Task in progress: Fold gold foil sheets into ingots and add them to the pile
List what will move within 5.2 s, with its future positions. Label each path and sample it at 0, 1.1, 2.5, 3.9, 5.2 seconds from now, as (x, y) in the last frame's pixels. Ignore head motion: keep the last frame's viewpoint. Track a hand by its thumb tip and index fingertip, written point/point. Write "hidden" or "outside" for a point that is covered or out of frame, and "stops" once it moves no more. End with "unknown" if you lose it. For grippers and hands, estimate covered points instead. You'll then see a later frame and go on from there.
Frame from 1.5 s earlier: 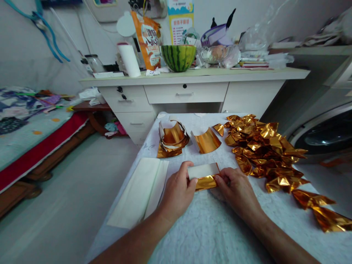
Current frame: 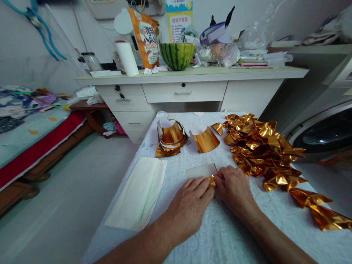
left hand: (206, 200)/(216, 188) (207, 200)/(216, 189) (192, 189)/(194, 183) (189, 189)/(193, 185) (186, 208)/(192, 194)
right hand: (217, 176)/(220, 182) (219, 178)/(216, 180) (204, 184)/(212, 182) (221, 180)/(224, 177) (214, 185)/(210, 185)

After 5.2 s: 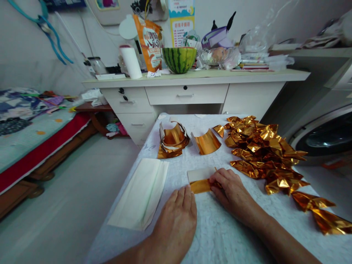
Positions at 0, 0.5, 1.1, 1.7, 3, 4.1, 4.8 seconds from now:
gold foil sheet with white backing: (201, 180) (205, 179) (207, 181) (204, 182) (205, 193) stops
left hand: (187, 209)/(193, 196) (201, 192)/(202, 192) (197, 186)/(200, 189) (188, 174)/(194, 178) (205, 202)/(202, 199) (204, 195)/(203, 200) (201, 195)/(203, 195)
right hand: (215, 187)/(211, 187) (216, 189)/(212, 190) (221, 185)/(216, 186) (215, 187)/(214, 190) (213, 195)/(212, 200) (212, 190)/(215, 195) (212, 190)/(215, 194)

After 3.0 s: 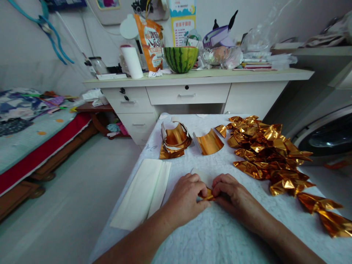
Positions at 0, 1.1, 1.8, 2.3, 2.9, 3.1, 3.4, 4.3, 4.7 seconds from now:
left hand: (208, 203)/(205, 200) (207, 196)/(206, 201) (204, 196)/(206, 196) (204, 197)/(209, 196) (204, 197)/(209, 196) (204, 198)/(209, 195) (204, 198)/(210, 195) (201, 188)/(198, 165) (198, 188)/(200, 171)
right hand: (216, 196)/(215, 201) (215, 191)/(218, 196) (215, 190)/(218, 195) (216, 190)/(217, 193) (213, 191)/(215, 188) (217, 191)/(213, 182) (224, 190)/(216, 176) (218, 191)/(217, 180) (217, 192)/(215, 180)

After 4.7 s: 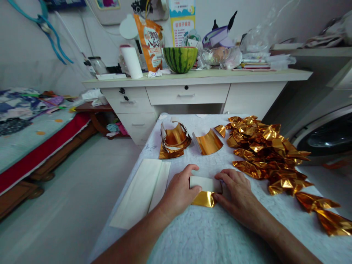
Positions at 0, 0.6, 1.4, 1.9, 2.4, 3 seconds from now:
gold foil sheet with white backing: (205, 191) (206, 181) (214, 184) (215, 184) (213, 186) (212, 186)
left hand: (198, 188)/(199, 171) (200, 181)/(201, 173) (195, 197)/(212, 190) (208, 198)/(211, 201) (210, 203)/(210, 207) (208, 201)/(208, 204)
right hand: (216, 192)/(215, 180) (220, 182)/(219, 169) (221, 177)/(226, 180) (221, 178)/(223, 176) (221, 183)/(220, 188) (217, 203)/(213, 200)

